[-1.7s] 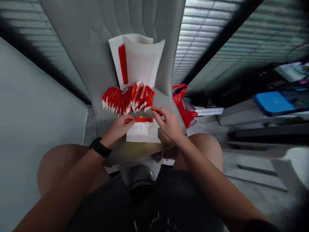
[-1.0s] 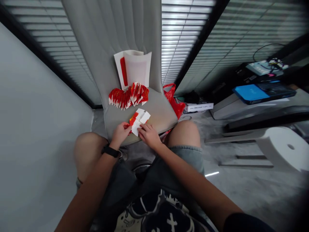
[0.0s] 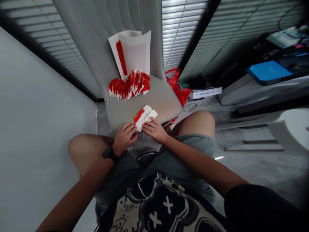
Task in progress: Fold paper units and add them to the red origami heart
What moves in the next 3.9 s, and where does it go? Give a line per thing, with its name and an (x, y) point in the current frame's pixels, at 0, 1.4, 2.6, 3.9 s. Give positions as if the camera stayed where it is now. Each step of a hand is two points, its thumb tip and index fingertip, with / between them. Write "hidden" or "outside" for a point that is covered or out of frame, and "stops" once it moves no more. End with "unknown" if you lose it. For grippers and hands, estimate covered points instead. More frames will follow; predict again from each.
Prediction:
left hand: (136, 134)/(139, 129) (139, 125)/(137, 122) (141, 136)/(140, 125) (145, 132)/(147, 125)
right hand: (145, 130)/(140, 131) (144, 121)/(145, 121) (146, 129)/(143, 123) (151, 109)/(153, 110)

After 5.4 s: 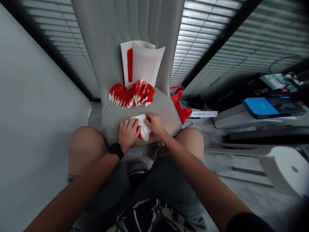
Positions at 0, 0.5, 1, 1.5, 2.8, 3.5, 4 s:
red and white origami paper unit: (143, 127) (144, 128) (144, 127) (145, 128) (144, 133) (148, 129) (150, 122)
left hand: (140, 127)/(140, 120) (141, 127)/(142, 122) (144, 130)/(146, 127) (144, 127)/(145, 125) (143, 121)/(143, 122) (145, 119)/(144, 122) (148, 112)/(146, 115)
right hand: (146, 119)/(144, 117) (148, 119)/(148, 117) (148, 119)/(149, 118) (148, 121)/(145, 119) (145, 123)/(145, 122) (147, 121)/(146, 123) (150, 114)/(151, 116)

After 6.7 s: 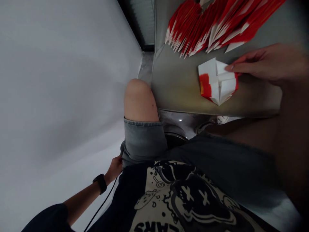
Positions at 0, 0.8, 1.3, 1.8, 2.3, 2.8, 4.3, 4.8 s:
red and white origami paper unit: (218, 81) (218, 79) (231, 78) (226, 85) (220, 78) (199, 80) (196, 92) (194, 88)
right hand: (226, 66)/(227, 70) (232, 63)/(228, 69) (243, 63)/(237, 67) (232, 71)/(231, 77) (247, 46)/(236, 55) (210, 98)/(205, 89) (190, 110)/(186, 109) (193, 104)/(192, 101)

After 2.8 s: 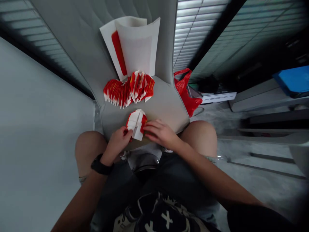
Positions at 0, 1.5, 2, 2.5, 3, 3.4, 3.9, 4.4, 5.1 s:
red and white origami paper unit: (137, 124) (139, 131) (137, 129) (137, 128) (137, 129) (137, 130) (136, 128) (134, 126) (139, 135)
left hand: (132, 130)/(131, 133) (135, 150)/(136, 145) (133, 145)/(135, 141) (133, 145)/(136, 140) (139, 157)/(139, 142) (140, 155)/(138, 142) (135, 144)/(135, 142) (128, 141)/(130, 137) (132, 146)/(134, 138)
right hand: (146, 135)/(141, 130) (141, 145)/(139, 144) (142, 139)/(141, 137) (141, 137)/(142, 135) (142, 137)/(142, 135) (143, 137)/(141, 134) (144, 121)/(142, 119) (142, 126)/(140, 124) (147, 142)/(144, 131)

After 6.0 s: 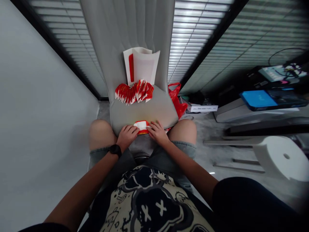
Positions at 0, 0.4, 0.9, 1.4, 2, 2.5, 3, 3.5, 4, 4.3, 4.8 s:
red and white origami paper unit: (141, 127) (142, 125) (142, 123) (143, 127) (142, 127) (141, 126) (142, 123) (144, 122) (145, 123) (145, 125) (140, 133)
left hand: (137, 134)/(140, 130) (138, 131)/(140, 127) (136, 125)/(136, 122) (139, 133)/(142, 129) (138, 134)/(141, 128) (135, 132)/(138, 128) (135, 124)/(135, 122) (139, 127)/(143, 123) (142, 133)/(145, 123) (144, 134)/(145, 125) (140, 134)/(139, 131)
right hand: (149, 132)/(146, 129) (149, 128)/(147, 127) (147, 122)/(147, 124) (149, 130)/(145, 128) (148, 132)/(145, 129) (149, 130)/(145, 126) (149, 123)/(146, 121) (149, 125)/(146, 119) (145, 130)/(147, 119) (148, 131)/(146, 123) (145, 136)/(146, 131)

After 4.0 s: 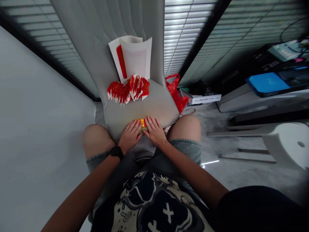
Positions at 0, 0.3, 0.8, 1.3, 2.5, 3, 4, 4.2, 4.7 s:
red and white origami paper unit: (143, 122) (143, 125) (137, 136) (140, 140) (139, 140) (137, 140) (140, 146) (142, 146) (144, 146)
left hand: (141, 134)/(143, 124) (142, 136)/(143, 126) (138, 137)/(137, 133) (140, 140)/(138, 140) (139, 142)/(138, 143) (137, 144)/(137, 144) (135, 134)/(135, 133) stops
right hand: (143, 131)/(144, 119) (146, 131)/(144, 123) (144, 138)/(144, 132) (146, 138)/(144, 139) (145, 141)/(144, 143) (141, 144)/(141, 144) (142, 140)/(140, 139) (143, 138)/(142, 139) (145, 139)/(144, 139)

